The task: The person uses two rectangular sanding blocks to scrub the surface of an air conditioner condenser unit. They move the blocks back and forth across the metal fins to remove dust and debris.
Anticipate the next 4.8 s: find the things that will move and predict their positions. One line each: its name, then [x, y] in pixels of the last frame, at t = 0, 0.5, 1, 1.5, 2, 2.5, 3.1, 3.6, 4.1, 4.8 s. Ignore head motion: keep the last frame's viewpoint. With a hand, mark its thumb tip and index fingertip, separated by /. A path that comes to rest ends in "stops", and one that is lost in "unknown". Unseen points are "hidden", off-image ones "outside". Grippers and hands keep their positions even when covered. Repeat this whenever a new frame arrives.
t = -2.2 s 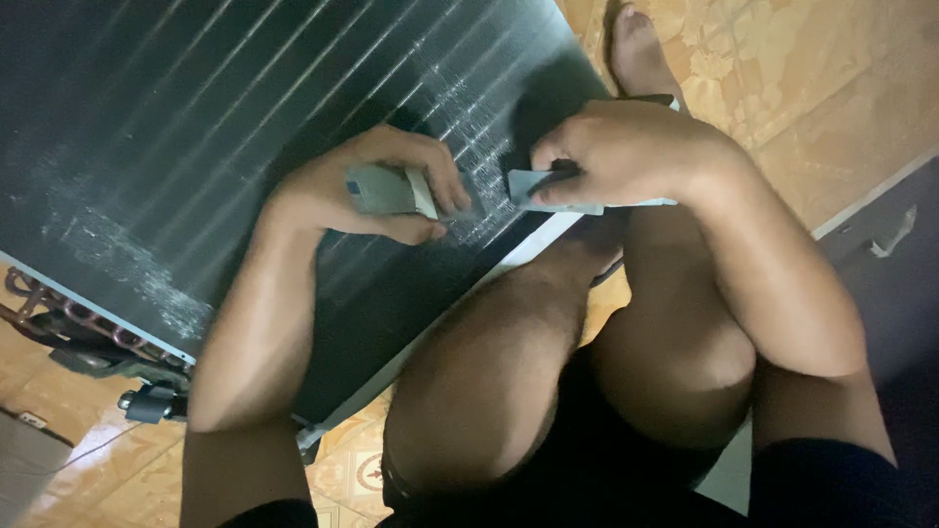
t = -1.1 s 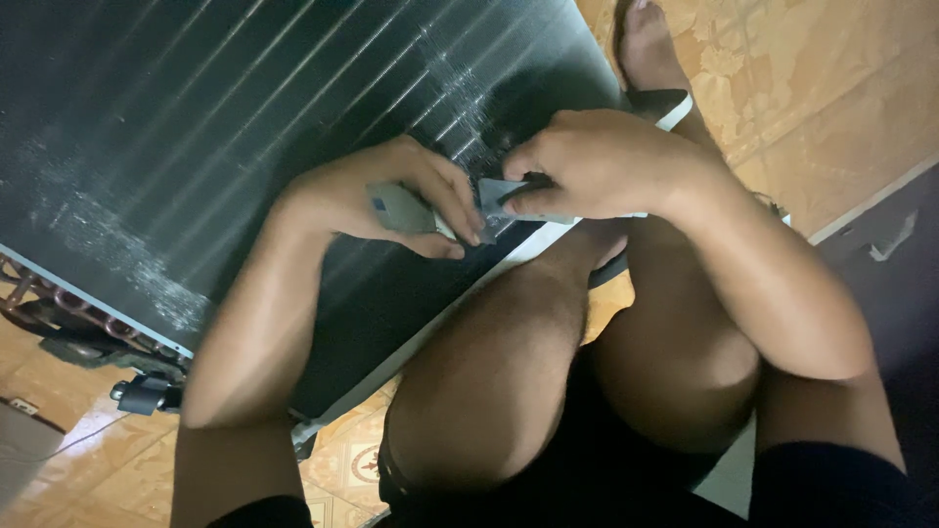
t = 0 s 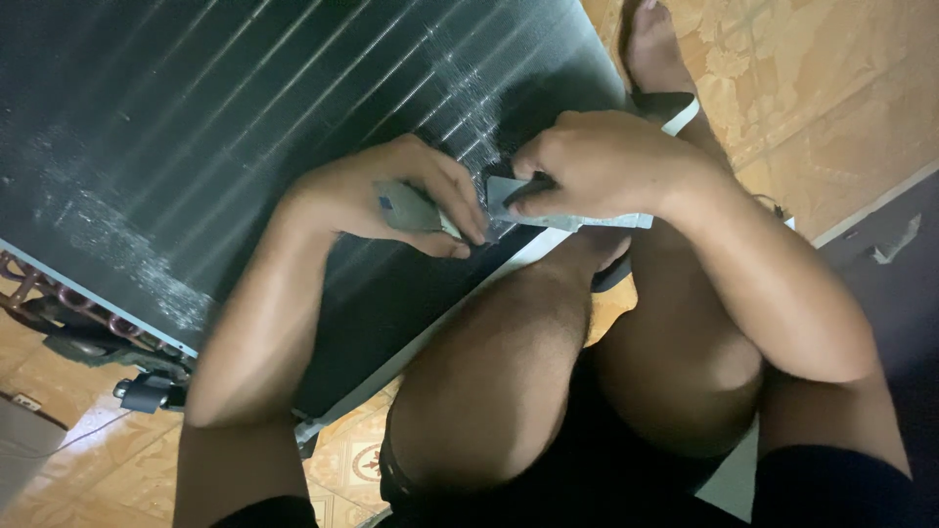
gray flat scraper with blue mark: [423, 213] [425, 217] [423, 211] [426, 211] [430, 210] [430, 206] [402, 175] [377, 173] [359, 179] [285, 172]
long gray rectangular scraper: [566, 207] [564, 214] [569, 210] [571, 207] [570, 201] [572, 200] [586, 191] [555, 170] [561, 109] [438, 30]
left hand: [453, 263]/[478, 244] [455, 266]/[474, 250] [455, 263]/[475, 242] [455, 263]/[478, 244] [460, 260]/[480, 243] [456, 260]/[474, 241] [437, 241]/[460, 211] [429, 195]/[421, 212] [409, 209]/[407, 215] [320, 188]/[333, 203]
right hand: [517, 210]/[537, 188] [526, 218]/[548, 200] [526, 212]/[539, 194] [527, 211]/[547, 192] [530, 200]/[543, 181] [531, 200]/[546, 180] [543, 189]/[567, 175] [546, 170]/[536, 151] [595, 94]/[558, 146] [395, 58]/outside

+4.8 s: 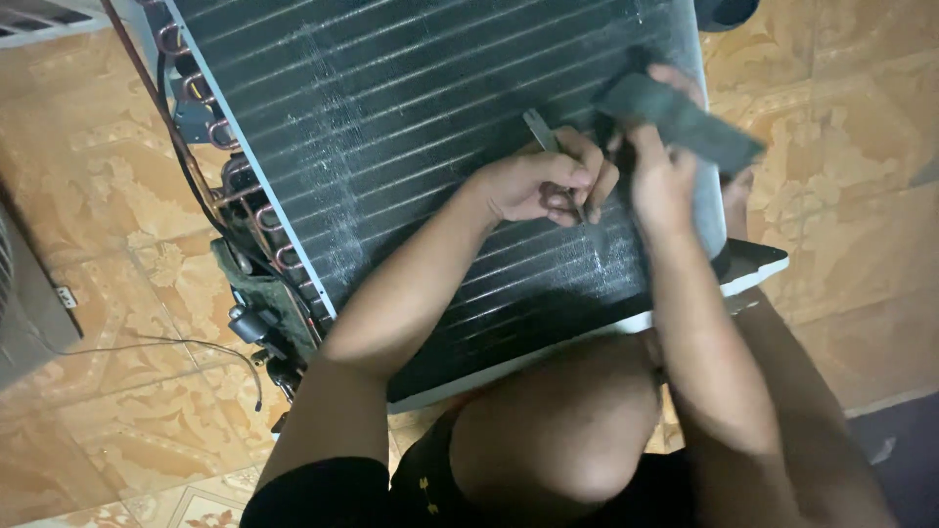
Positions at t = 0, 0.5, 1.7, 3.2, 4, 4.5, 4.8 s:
gray flat scraper with blue mark: [556, 161] [558, 177] [421, 368] [411, 323] [492, 267] [498, 273] [489, 268]
long gray rectangular scraper: [681, 120] [648, 152] [663, 285] [628, 261] [639, 267] [609, 266] [617, 264]
left hand: [579, 180]/[571, 195] [588, 171]/[578, 188] [444, 377]/[451, 354] [445, 312]/[415, 294] [520, 263]/[512, 229] [529, 271]/[534, 248] [514, 259]/[512, 226]
right hand: [636, 126]/[656, 72] [603, 182]/[621, 145] [658, 292]/[663, 222] [622, 256]/[630, 217] [608, 260]/[620, 239] [574, 270]/[581, 250] [587, 267]/[601, 240]

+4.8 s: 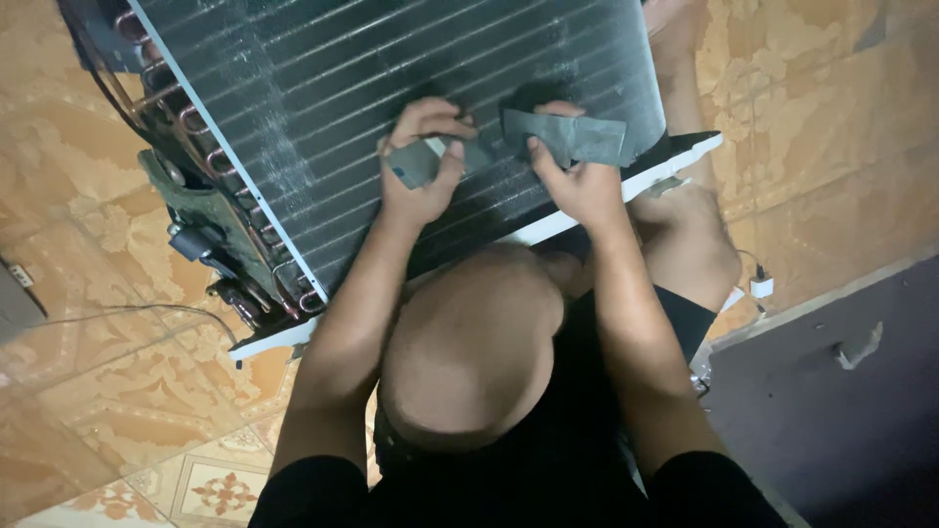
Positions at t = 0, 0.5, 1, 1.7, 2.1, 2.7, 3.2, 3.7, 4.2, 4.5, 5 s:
gray flat scraper with blue mark: [436, 157] [424, 144] [433, 136] [435, 134] [436, 135] [437, 134] [440, 138] stops
long gray rectangular scraper: [565, 138] [569, 122] [560, 119] stops
left hand: [460, 143]/[452, 107] [434, 126]/[420, 106] [444, 114]/[437, 113] [447, 119]/[439, 109] [447, 117]/[439, 111] [450, 120]/[442, 111] [461, 125]/[451, 114] [456, 128]/[445, 115] [456, 134]/[444, 122] stops
right hand: [536, 146]/[545, 114] [543, 137]/[552, 92] [532, 135]/[537, 97] [533, 123]/[528, 95] [531, 123]/[527, 98] [532, 121]/[521, 98] [534, 119]/[525, 92] [536, 118]/[528, 87] [534, 121]/[525, 97] stops

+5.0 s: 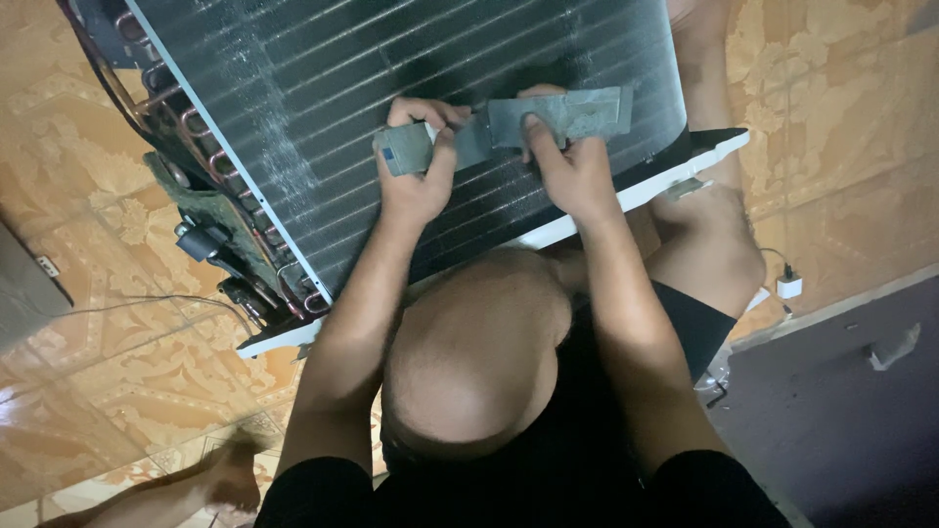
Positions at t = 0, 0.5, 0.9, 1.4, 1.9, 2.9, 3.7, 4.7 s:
gray flat scraper with blue mark: [433, 144] [437, 144] [434, 144] [435, 146] [440, 147] [435, 140] [432, 150] [461, 146]
long gray rectangular scraper: [559, 116] [560, 120] [559, 119] [558, 119] [560, 119] [575, 122] [729, 72] [705, 90]
left hand: [451, 133]/[442, 122] [453, 134]/[446, 119] [448, 136]/[444, 123] [448, 139]/[443, 124] [453, 140]/[448, 125] [447, 122]/[439, 123] [441, 146]/[434, 129] [488, 157]/[475, 134]
right hand: [532, 121]/[524, 95] [532, 124]/[523, 97] [532, 127]/[523, 102] [530, 124]/[523, 96] [534, 127]/[526, 102] [565, 108]/[558, 125] [711, 84]/[700, 81] [669, 90]/[662, 115]

